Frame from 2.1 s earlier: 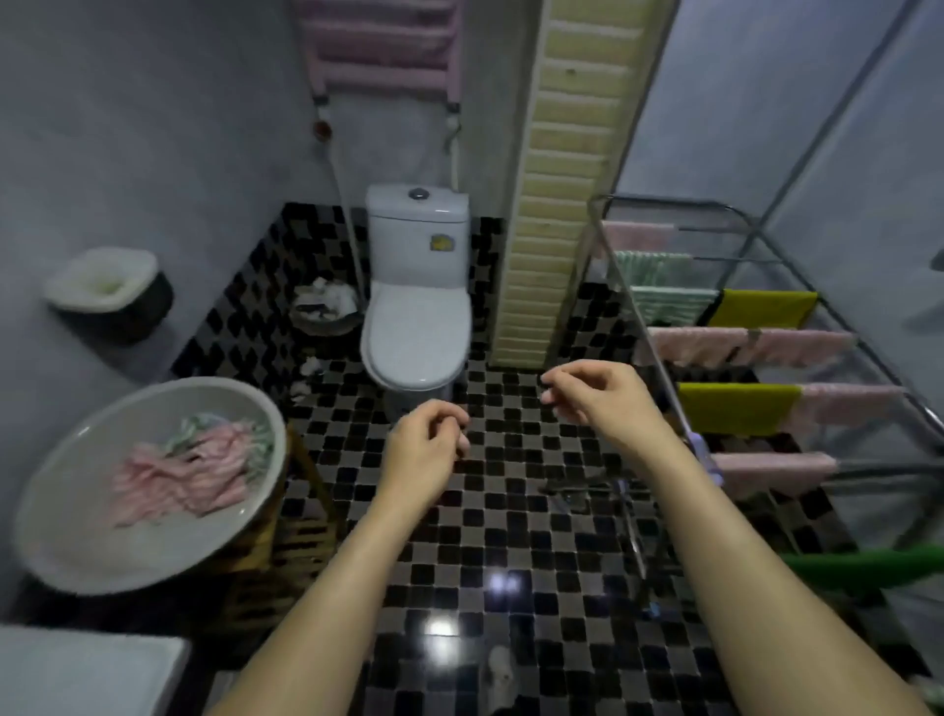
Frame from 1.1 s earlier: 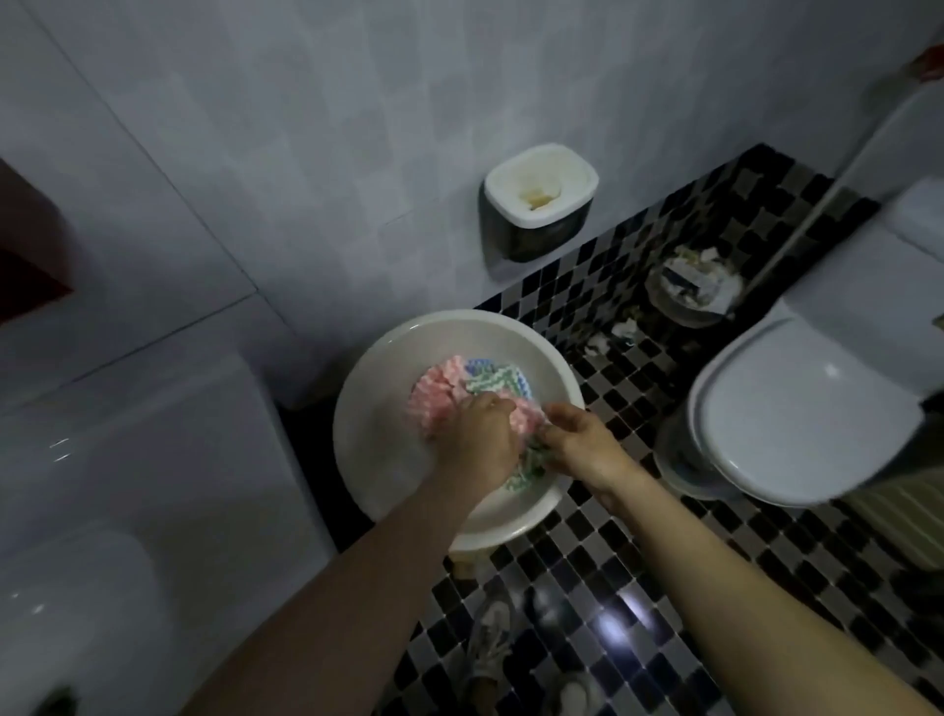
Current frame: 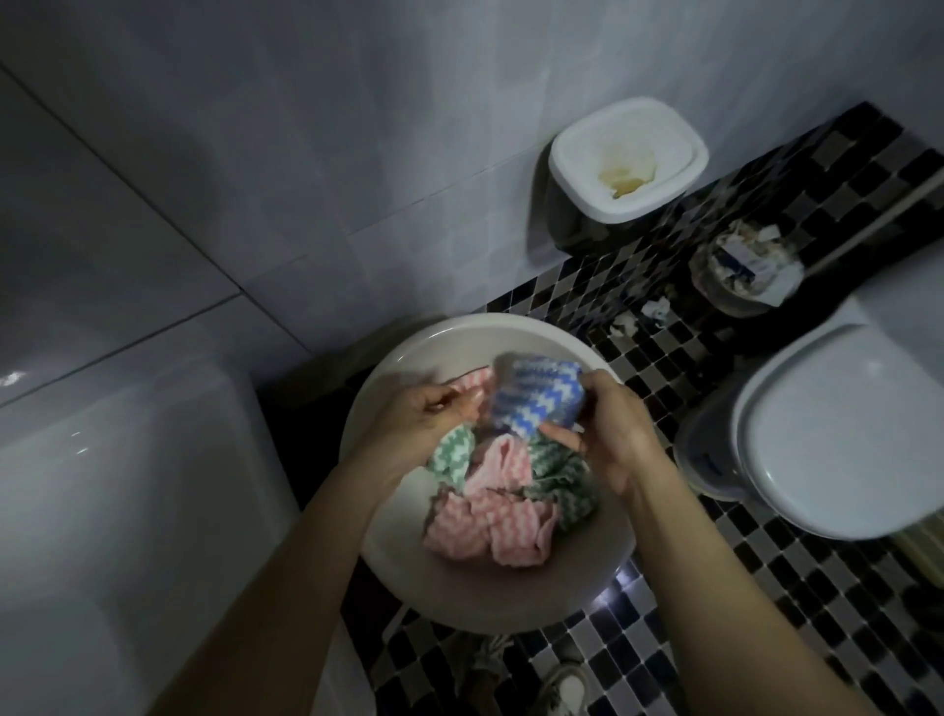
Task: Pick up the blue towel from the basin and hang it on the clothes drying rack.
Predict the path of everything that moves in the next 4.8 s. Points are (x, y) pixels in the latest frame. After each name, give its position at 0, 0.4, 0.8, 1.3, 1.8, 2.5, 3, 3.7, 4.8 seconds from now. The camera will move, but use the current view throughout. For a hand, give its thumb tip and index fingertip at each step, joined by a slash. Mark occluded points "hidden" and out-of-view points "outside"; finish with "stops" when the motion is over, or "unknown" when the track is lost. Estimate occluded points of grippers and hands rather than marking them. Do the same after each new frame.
green and white zigzag towel: (453, 455) (495, 452) (562, 545) (553, 566) (590, 566) (930, 648) hidden hidden hidden
blue and white zigzag towel: (537, 394) (593, 412) (664, 442) (619, 515) (673, 540) outside hidden hidden hidden
left hand: (490, 394)/(486, 408) (555, 430)/(557, 398) (683, 501)/(652, 453) (650, 465)/(638, 483) (696, 423)/(751, 478) outside unknown
right hand: (574, 381)/(551, 383) (618, 382)/(564, 391) (666, 411)/(617, 411) (678, 413)/(649, 356) (685, 453)/(667, 425) outside unknown

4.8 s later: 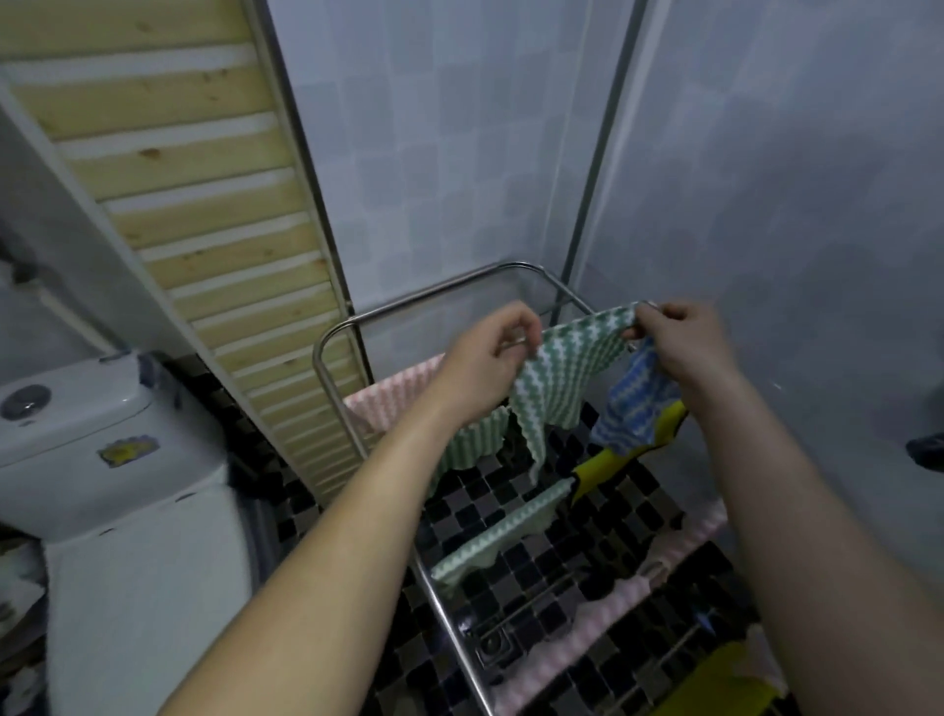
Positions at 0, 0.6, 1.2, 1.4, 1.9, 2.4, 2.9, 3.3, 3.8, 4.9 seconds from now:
green and white zigzag towel: (561, 372) (532, 330) (523, 349) (521, 332) stops
blue and white zigzag towel: (637, 403) (587, 345) (586, 371) (574, 372) (588, 375) (581, 351) (548, 376) (535, 410) (595, 399) (557, 380)
left hand: (520, 347)/(539, 346) (499, 308)/(511, 295) (473, 320)/(477, 316) (482, 331)/(482, 330) (489, 323)/(483, 332) (479, 318)/(477, 335) (569, 341)/(554, 343) (561, 335)/(572, 348) (546, 416)/(542, 418) (523, 395)/(519, 395)
right hand: (644, 300)/(630, 323) (586, 264)/(579, 282) (562, 312)/(561, 317) (548, 322)/(547, 320) (562, 297)/(566, 313) (554, 289)/(558, 298) (563, 326)/(557, 306) (599, 379)/(604, 381) (642, 373)/(639, 370) (592, 358)/(592, 375)

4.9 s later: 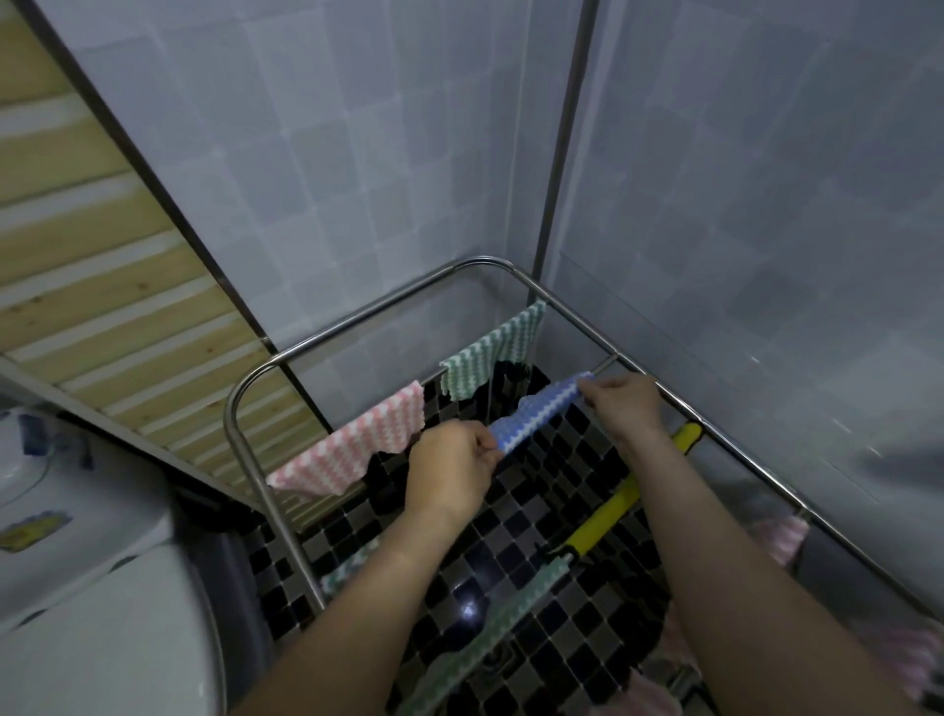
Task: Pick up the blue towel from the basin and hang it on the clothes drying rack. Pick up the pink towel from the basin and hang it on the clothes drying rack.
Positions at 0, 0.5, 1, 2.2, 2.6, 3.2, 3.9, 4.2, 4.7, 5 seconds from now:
blue and white zigzag towel: (538, 410) (542, 410) (550, 408) (563, 413) stops
left hand: (498, 445)/(492, 444) (505, 435)/(503, 432) (507, 424)/(510, 427) (386, 568)/(395, 540) outside unknown
right hand: (579, 379)/(581, 401) (590, 382)/(583, 369) (597, 374)/(594, 356) (499, 483)/(483, 447) (382, 668)/(366, 675) unknown

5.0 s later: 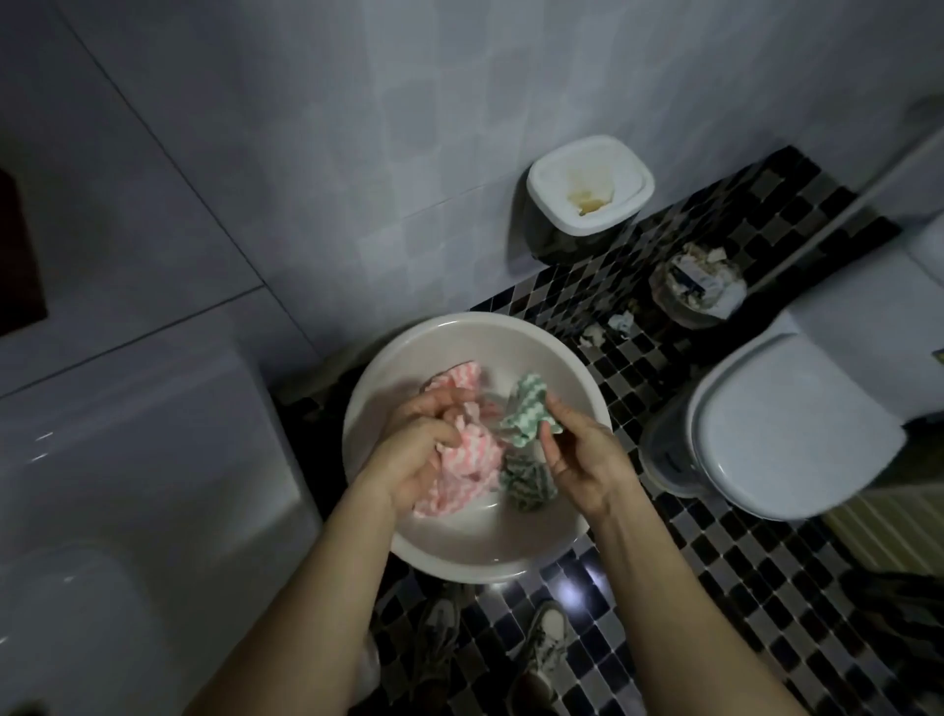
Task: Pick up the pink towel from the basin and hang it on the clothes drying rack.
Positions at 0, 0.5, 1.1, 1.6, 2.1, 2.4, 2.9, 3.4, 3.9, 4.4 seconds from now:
green and white zigzag towel: (527, 410) (535, 442) (669, 568) outside outside outside hidden hidden hidden hidden
pink and white zigzag towel: (462, 466) (433, 517) (561, 680) outside outside outside hidden hidden hidden hidden
left hand: (454, 450)/(476, 408) (510, 464)/(507, 446) (823, 637)/(804, 661) outside unknown
right hand: (542, 404)/(535, 403) (560, 420)/(548, 407) outside/(740, 590) outside unknown

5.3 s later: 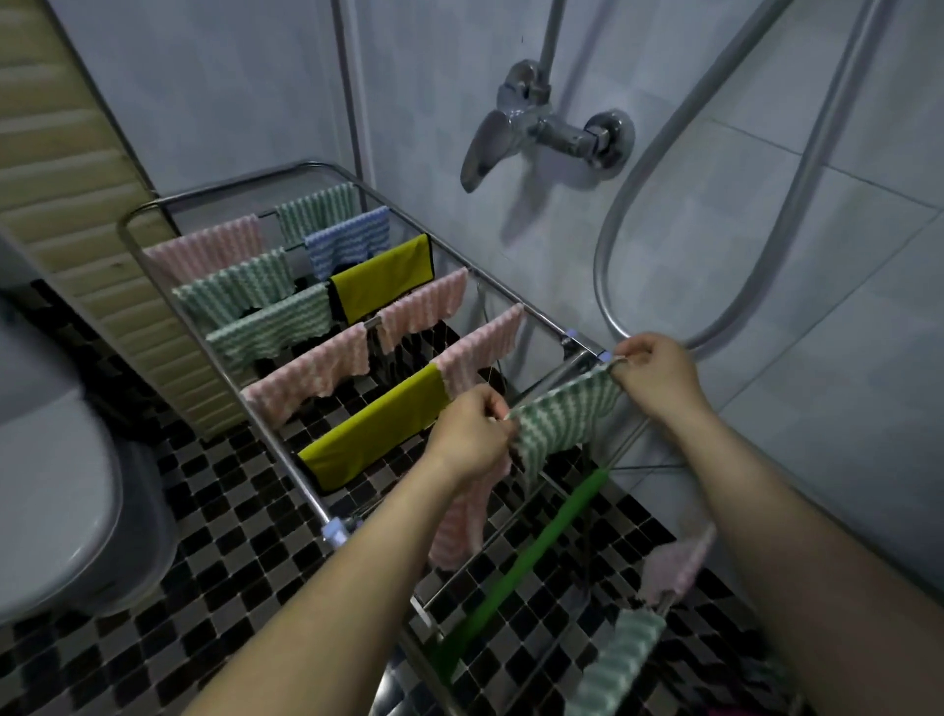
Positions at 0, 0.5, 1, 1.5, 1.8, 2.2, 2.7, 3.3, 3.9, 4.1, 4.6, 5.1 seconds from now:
green and white zigzag towel: (565, 416) (536, 406) (546, 401) (546, 395) (548, 384) (562, 393) stops
pink and white zigzag towel: (465, 520) (467, 474) hidden hidden hidden (476, 450) (492, 481) (628, 505) (714, 491) (698, 466) (614, 447) (632, 452)
left hand: (513, 416)/(505, 420) (497, 392)/(489, 391) (509, 411)/(512, 409) (513, 403)/(515, 397) (513, 401)/(517, 395) (495, 382)/(501, 381) (517, 381)/(510, 380) (630, 431)/(630, 444) (655, 494)/(640, 510) (639, 474)/(645, 493) (558, 443)/(538, 423) (588, 474)/(585, 480)
right hand: (612, 364)/(611, 353) (575, 355)/(575, 356) (571, 364)/(570, 376) (570, 358)/(572, 377) (577, 354)/(576, 375) (540, 384)/(526, 384) (519, 424)/(519, 429) (689, 430)/(693, 430) (730, 429)/(737, 436) (715, 425)/(720, 417) (662, 386)/(658, 384) (643, 420)/(637, 435)

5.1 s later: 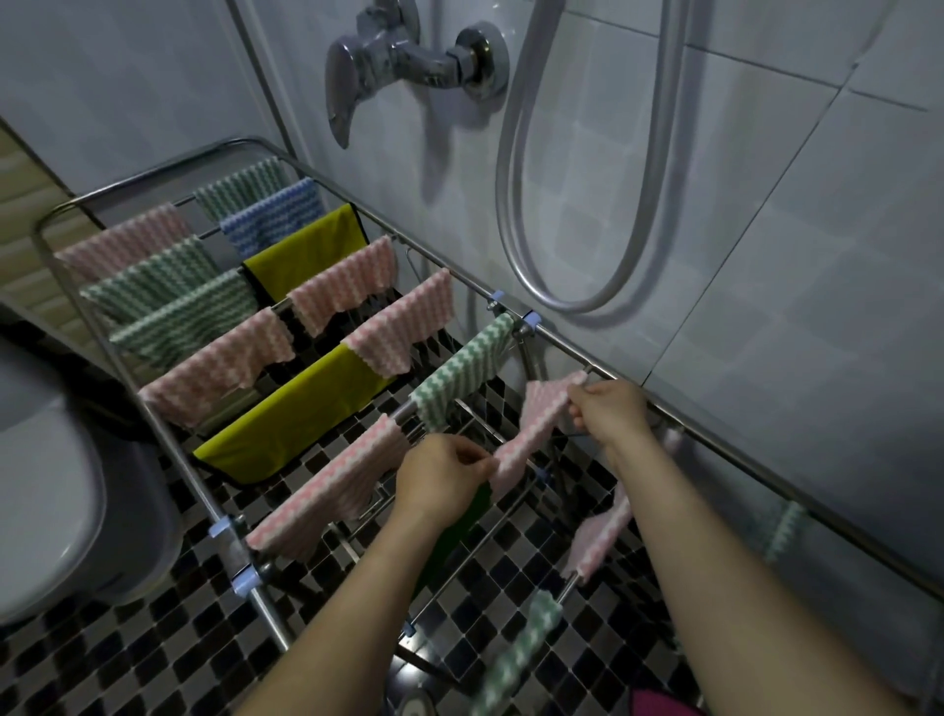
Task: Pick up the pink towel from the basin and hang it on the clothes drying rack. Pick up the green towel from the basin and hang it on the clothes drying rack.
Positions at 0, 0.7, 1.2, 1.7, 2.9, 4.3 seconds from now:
pink and white zigzag towel: (534, 425) (537, 430) (536, 434) (530, 445) (526, 499) hidden
left hand: (495, 452)/(494, 458) (498, 454)/(497, 451) (496, 449)/(499, 452) (501, 482)/(502, 470) outside unknown
right hand: (569, 385)/(563, 403) (580, 370)/(571, 400) (574, 374)/(578, 372) (544, 426)/(530, 409) (517, 674)/(486, 648) unknown

